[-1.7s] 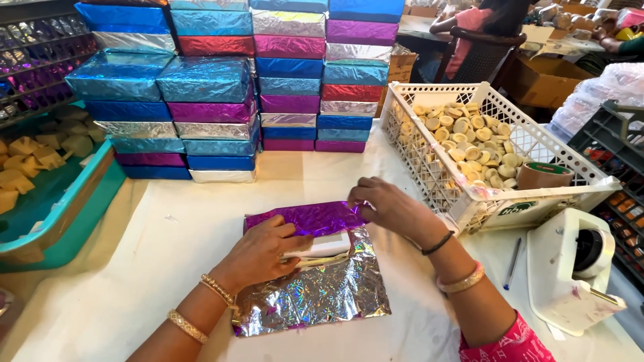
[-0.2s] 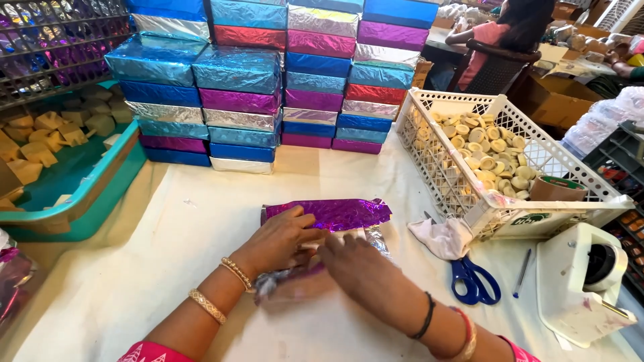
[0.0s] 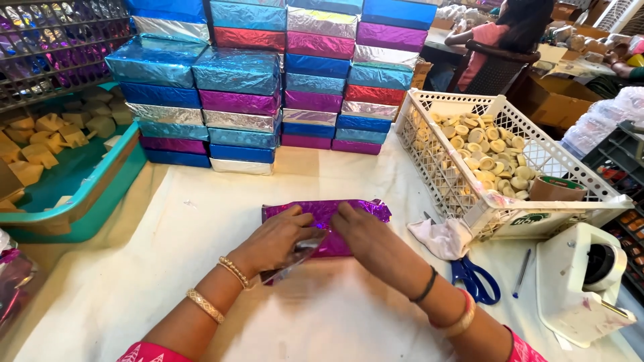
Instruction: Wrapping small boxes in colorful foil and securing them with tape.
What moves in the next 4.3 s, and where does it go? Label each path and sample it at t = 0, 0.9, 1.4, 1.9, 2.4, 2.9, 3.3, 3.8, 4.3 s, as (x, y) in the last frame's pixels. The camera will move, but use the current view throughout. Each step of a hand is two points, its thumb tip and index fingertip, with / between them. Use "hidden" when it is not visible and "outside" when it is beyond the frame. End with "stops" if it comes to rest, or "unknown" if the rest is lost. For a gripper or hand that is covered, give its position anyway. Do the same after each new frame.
left hand: (303, 253)/(321, 235) (314, 245)/(311, 222) (280, 221)/(282, 204) (266, 231)/(270, 221) (330, 247)/(329, 236) (336, 259)/(328, 221) (336, 260)/(330, 221) stops
right hand: (352, 240)/(339, 227) (336, 213)/(342, 211) (334, 214)/(341, 212) (335, 215)/(342, 213) (334, 215)/(342, 212) (351, 210)/(351, 200) (374, 222)/(374, 208) (401, 208)/(400, 203) (518, 265)/(522, 259)

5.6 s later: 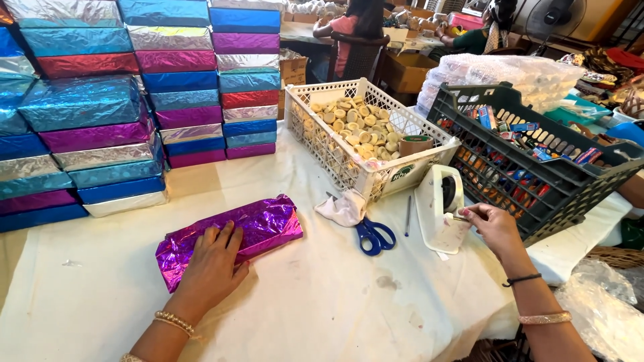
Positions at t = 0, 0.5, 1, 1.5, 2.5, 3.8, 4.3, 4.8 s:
right hand: (463, 212)/(462, 214) (466, 210)/(465, 213) (463, 211)/(462, 213) (463, 214)/(464, 215) (468, 230)/(475, 230) (319, 227)/(321, 223) (250, 214)/(256, 209) (253, 215)/(257, 201)

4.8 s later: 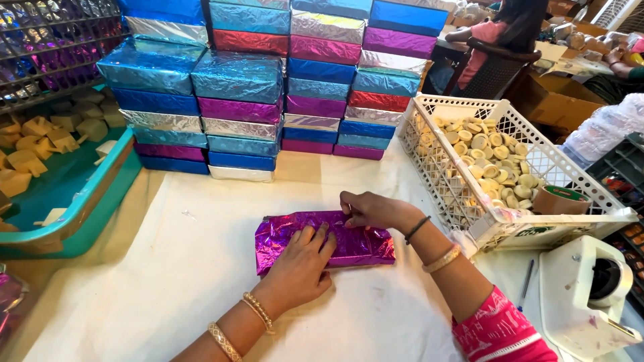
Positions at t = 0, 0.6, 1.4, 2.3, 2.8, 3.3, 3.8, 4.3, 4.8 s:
small box in purple foil wrapping: (324, 240) (328, 243) (334, 249) (358, 197) (364, 207) (370, 213) (373, 218) (378, 222) (382, 223)
left hand: (326, 279)/(330, 236) (332, 275)/(331, 229) (332, 249)/(316, 214) (355, 209)/(328, 169) (372, 218)/(348, 173) (371, 199)/(358, 164) (373, 193)/(364, 185) (379, 191)/(370, 185) (385, 199)/(384, 169)
right hand: (346, 225)/(353, 212) (376, 204)/(379, 199) (363, 291)/(384, 300) (375, 211)/(382, 183) (376, 224)/(377, 189) (380, 211)/(380, 184) (385, 195)/(390, 188) (389, 194)/(396, 190) (404, 185)/(406, 181)

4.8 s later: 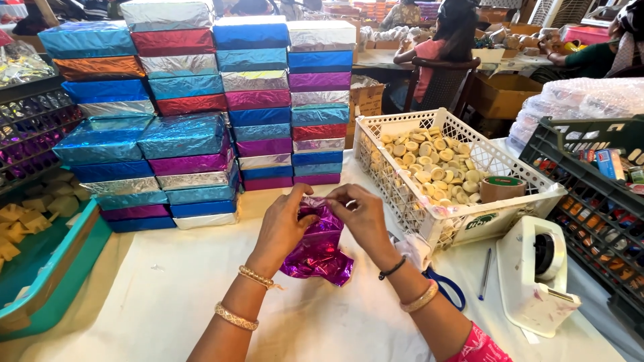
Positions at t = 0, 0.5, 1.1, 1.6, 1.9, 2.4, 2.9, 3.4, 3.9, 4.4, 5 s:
left hand: (317, 218)/(308, 191) (317, 218)/(307, 191) (315, 215)/(305, 191) (314, 213)/(305, 193) (311, 213)/(304, 193) (290, 208)/(273, 194) (285, 210)/(289, 199) (281, 204)/(281, 199) (285, 215)/(276, 212) (288, 226)/(272, 219) (290, 229)/(290, 228)
right hand: (329, 202)/(331, 198) (331, 220)/(339, 193) (331, 219)/(332, 194) (323, 218)/(326, 202) (320, 217)/(323, 204) (320, 226)/(308, 218) (317, 230)/(301, 216) (315, 233)/(299, 218) (316, 232)/(300, 217) (313, 233)/(298, 217) (322, 224)/(311, 208)

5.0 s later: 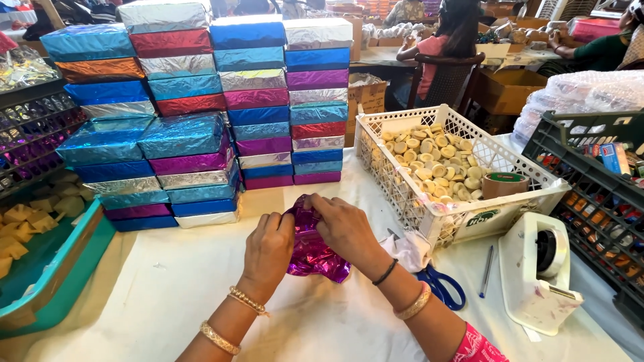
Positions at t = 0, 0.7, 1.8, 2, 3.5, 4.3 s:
left hand: (289, 227)/(290, 226) (309, 232)/(306, 217) (325, 252)/(313, 217) (325, 252)/(312, 217) (299, 207)/(296, 196) (306, 212)/(298, 205)
right hand: (321, 221)/(309, 205) (326, 214)/(315, 200) (308, 193)/(306, 188) (330, 187)/(331, 181) (319, 205)/(315, 193) (317, 211)/(318, 195)

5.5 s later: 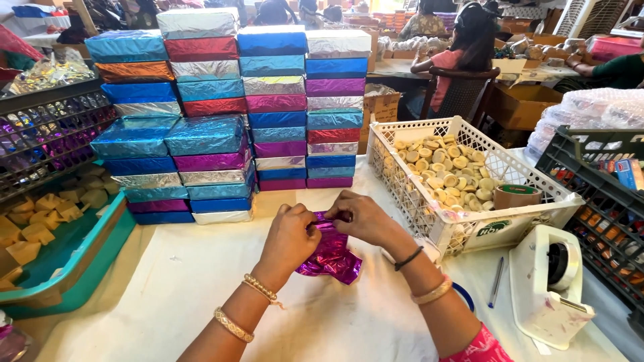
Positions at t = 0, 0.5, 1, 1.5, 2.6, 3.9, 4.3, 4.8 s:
small box in purple foil wrapping: (326, 244) (325, 246) (323, 241) (319, 240) (313, 241) (320, 233) stops
left hand: (313, 228)/(314, 223) (314, 242)/(312, 226) (311, 235)/(312, 215) (310, 232)/(314, 211) stops
right hand: (336, 221)/(331, 216) (339, 228)/(332, 221) (336, 226)/(329, 215) (340, 212)/(332, 202) (371, 228)/(362, 216) (585, 295)/(588, 298) (579, 319)/(579, 319) (549, 326)/(550, 327)

